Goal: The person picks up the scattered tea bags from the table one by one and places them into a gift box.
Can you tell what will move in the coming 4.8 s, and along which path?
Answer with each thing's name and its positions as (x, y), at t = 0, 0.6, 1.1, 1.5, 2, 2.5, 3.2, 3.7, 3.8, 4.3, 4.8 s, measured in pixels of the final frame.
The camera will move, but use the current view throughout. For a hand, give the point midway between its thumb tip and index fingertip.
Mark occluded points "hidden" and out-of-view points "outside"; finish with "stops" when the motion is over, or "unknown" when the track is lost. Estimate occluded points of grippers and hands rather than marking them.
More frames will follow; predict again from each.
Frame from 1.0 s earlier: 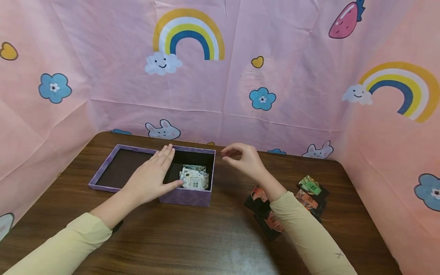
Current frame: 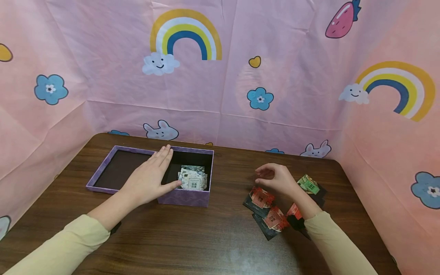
orange-brown and black tea bag: (259, 200) (259, 200) (259, 200) (260, 200) (259, 198) (258, 194) (253, 167) (228, 152) (223, 150) (199, 154) (193, 167)
right hand: (249, 176) (257, 189) (257, 194) (257, 198) (257, 198) (258, 190) (253, 159) (229, 144) (225, 142) (200, 146) (193, 159)

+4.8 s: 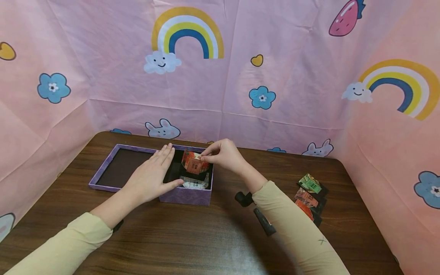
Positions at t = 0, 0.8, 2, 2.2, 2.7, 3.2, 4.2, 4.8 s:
orange-brown and black tea bag: (195, 166) (194, 173) (196, 179) stops
orange-brown and black tea bag: (264, 222) (264, 222) (264, 222) (264, 222) (264, 222) (264, 222) (264, 222) (270, 210)
right hand: (194, 158) (192, 163) (208, 159) (219, 160) (242, 169) (258, 183) (267, 203) (265, 209)

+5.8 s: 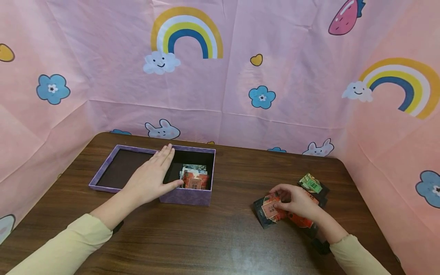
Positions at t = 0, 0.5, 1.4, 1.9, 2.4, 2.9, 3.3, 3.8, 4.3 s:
orange-brown and black tea bag: (269, 210) (264, 195) (247, 168) (229, 154) (205, 154) (197, 165) (195, 173) (196, 178) (196, 180)
right hand: (265, 199) (264, 185) (239, 156) (218, 143) (193, 142) (182, 157) (180, 167) stops

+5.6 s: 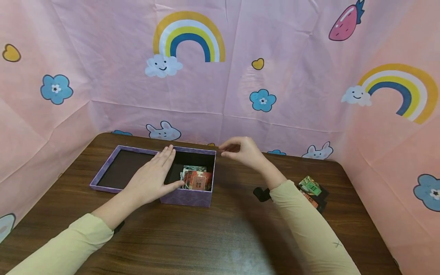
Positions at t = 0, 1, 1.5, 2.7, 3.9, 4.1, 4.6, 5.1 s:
right hand: (214, 152) (270, 152) (291, 160) (309, 175) (300, 183) (300, 183) (301, 181) (302, 173)

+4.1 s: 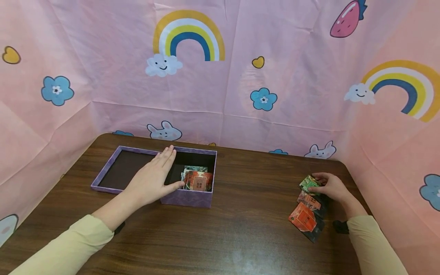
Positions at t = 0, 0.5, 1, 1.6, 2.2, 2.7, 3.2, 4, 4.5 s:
green and black tea bag: (311, 186) (311, 185) (313, 184) (300, 163) (269, 151) (237, 149) (211, 151) (196, 170) (196, 177)
right hand: (303, 183) (303, 181) (305, 173) (300, 156) (272, 144) (241, 141) (216, 142) (197, 161) (196, 166)

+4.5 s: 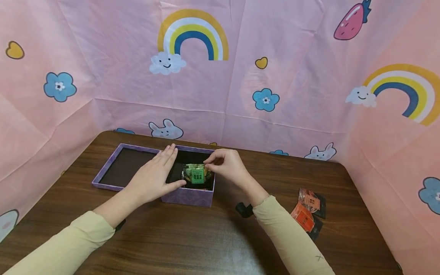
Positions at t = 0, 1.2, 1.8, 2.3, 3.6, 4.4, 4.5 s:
right hand: (198, 165) (207, 164) (237, 167) (264, 174) (296, 205) (294, 211) (293, 211)

